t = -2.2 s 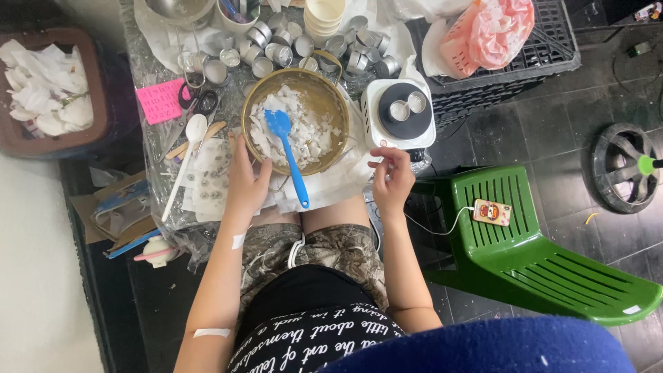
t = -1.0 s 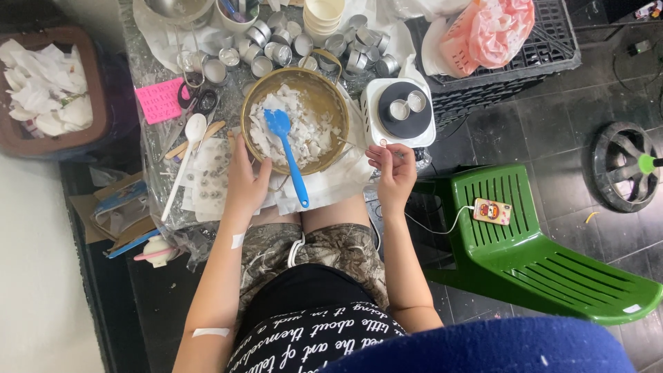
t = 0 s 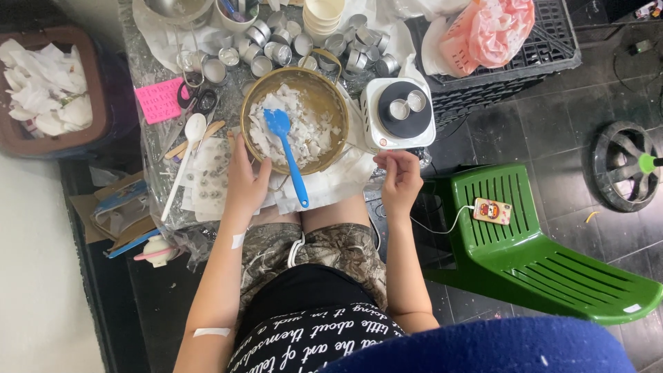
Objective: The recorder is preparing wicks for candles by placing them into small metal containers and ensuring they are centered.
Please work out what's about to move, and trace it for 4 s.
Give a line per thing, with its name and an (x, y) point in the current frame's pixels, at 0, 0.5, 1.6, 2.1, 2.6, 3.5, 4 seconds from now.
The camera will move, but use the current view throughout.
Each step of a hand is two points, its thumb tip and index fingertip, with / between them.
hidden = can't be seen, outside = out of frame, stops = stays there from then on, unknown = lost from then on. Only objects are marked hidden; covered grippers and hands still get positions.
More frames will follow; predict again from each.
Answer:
metal tweezers: (363, 149) (367, 151) (401, 150) (433, 140) (430, 110) (424, 116) (418, 120)
right hand: (391, 157)/(392, 154) (379, 157)/(384, 150) (413, 152)/(413, 147) (458, 127)/(451, 125) (446, 106)/(441, 112) (444, 109)/(435, 117) (437, 114)/(430, 122)

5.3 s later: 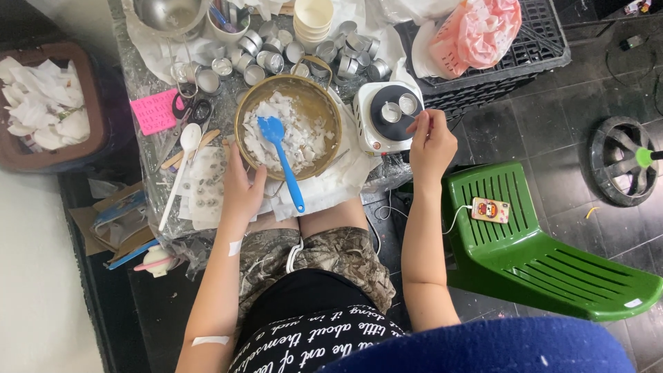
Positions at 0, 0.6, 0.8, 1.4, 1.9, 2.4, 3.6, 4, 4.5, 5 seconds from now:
metal tweezers: (406, 115) (406, 116) (404, 121) (349, 150) (345, 150) (363, 173) hidden hidden hidden (395, 154)
right hand: (424, 112)/(419, 118) (426, 113)/(421, 119) (418, 114)/(414, 121) (363, 163)/(356, 160) (365, 167)/(358, 161) (370, 171)/(363, 169) (345, 168)/(342, 148) (340, 165)/(337, 151) (348, 171)/(339, 161) (396, 148)/(400, 141)

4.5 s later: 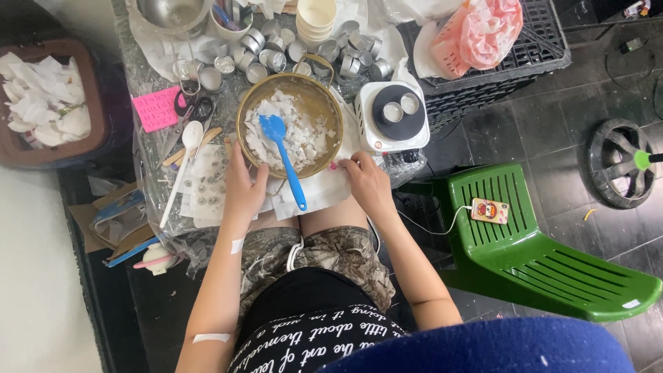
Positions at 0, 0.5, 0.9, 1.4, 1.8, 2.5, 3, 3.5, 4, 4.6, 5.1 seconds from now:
metal tweezers: hidden (396, 155) (434, 118) (437, 113) (438, 113) (346, 145) (337, 138) (341, 131) (348, 131) (360, 86) (372, 44)
small aluminum tealight cup: (409, 104) (409, 104) (409, 104) (413, 103) (414, 103) (317, 143) (318, 132) (323, 123) (328, 124) hidden hidden
right hand: (349, 171)/(340, 162) (397, 148)/(402, 142) (425, 117)/(431, 112) (424, 112)/(432, 111) (426, 112)/(434, 110) (338, 140)/(341, 145) (346, 137)/(344, 142) (351, 134)/(348, 137) (358, 134)/(352, 140) (366, 106)/(373, 112) (360, 45)/(371, 44)

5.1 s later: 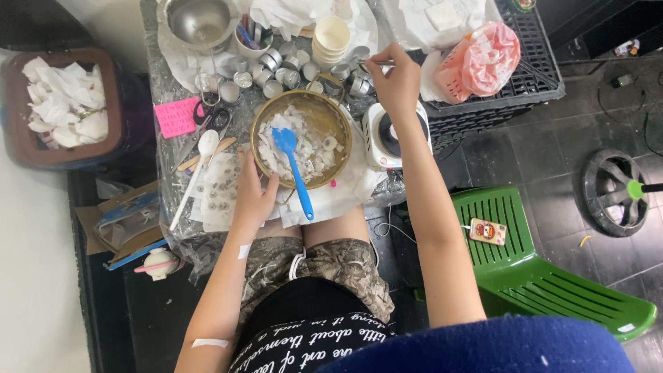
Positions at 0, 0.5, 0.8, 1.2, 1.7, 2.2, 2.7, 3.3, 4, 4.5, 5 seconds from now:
metal tweezers: (379, 63) (422, 143) (416, 143) (416, 142) (348, 154) (341, 150) (343, 149) (345, 150) (371, 104) (389, 72) (406, 70)
small aluminum tealight cup: (396, 130) (396, 130) (396, 130) (398, 134) (325, 146) (327, 144) (327, 140) (330, 140) (358, 103) (377, 76) hidden
right hand: (368, 64)/(378, 63) (411, 145)/(419, 139) (407, 145)/(415, 139) (406, 145)/(412, 141) (340, 152)/(347, 154) (350, 154)/(347, 153) (352, 153)/(348, 154) (355, 152)/(349, 155) (384, 123)/(390, 132) (380, 71)/(388, 69) (398, 72)/(411, 70)

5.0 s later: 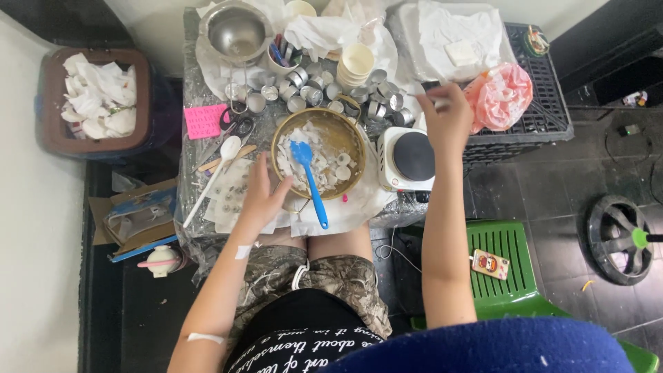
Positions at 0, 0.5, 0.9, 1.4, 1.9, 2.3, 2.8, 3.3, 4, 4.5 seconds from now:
metal tweezers: (427, 96) (364, 181) (375, 178) (373, 166) (374, 164) hidden hidden hidden hidden hidden
small aluminum tealight cup: hidden hidden (299, 86) (334, 149) (350, 177) (414, 158) (426, 158) stops
small aluminum tealight cup: hidden hidden hidden hidden hidden hidden hidden (293, 117) (324, 152) (349, 157)
left hand: (291, 178)/(263, 152) (313, 99)/(288, 101) (313, 91)/(306, 79) (328, 161)/(339, 137) (344, 192)/(357, 165) (302, 151)/(311, 138) (259, 116)/(257, 91) (289, 130)/(292, 104) (325, 168)/(319, 132) (335, 182)/(336, 147)
right hand: (419, 97)/(431, 97) (366, 192)/(372, 191) (376, 184)/(379, 180) (351, 174)/(364, 170) (341, 187)/(365, 175) (405, 162)/(420, 151) (417, 160)/(440, 149) (389, 164)/(408, 172) (341, 174)/(363, 176) (341, 171)/(357, 147)

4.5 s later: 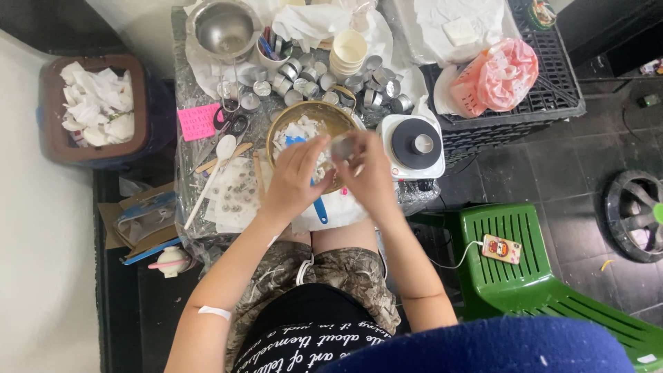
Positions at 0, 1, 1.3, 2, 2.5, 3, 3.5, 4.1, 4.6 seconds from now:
small aluminum tealight cup: (343, 148) (411, 130) stops
small aluminum tealight cup: (250, 100) (250, 100) (249, 99) (304, 148) (307, 149) (312, 144) (308, 149) (305, 143) (300, 143)
left hand: (329, 174)/(326, 138) (251, 112)/(250, 94) (251, 106)/(248, 108) (309, 161)/(305, 155) (310, 161)/(308, 154) (310, 158)/(304, 153) (310, 161)/(309, 153) (306, 156)/(300, 151) (293, 146)/(290, 129)
right hand: (335, 162)/(349, 137) (416, 120)/(440, 107) (372, 162)/(380, 169) (315, 154)/(325, 152) (315, 157)/(322, 150) (332, 149)/(341, 155) (317, 156)/(332, 159) (323, 153)/(338, 156) (320, 151)/(336, 157)

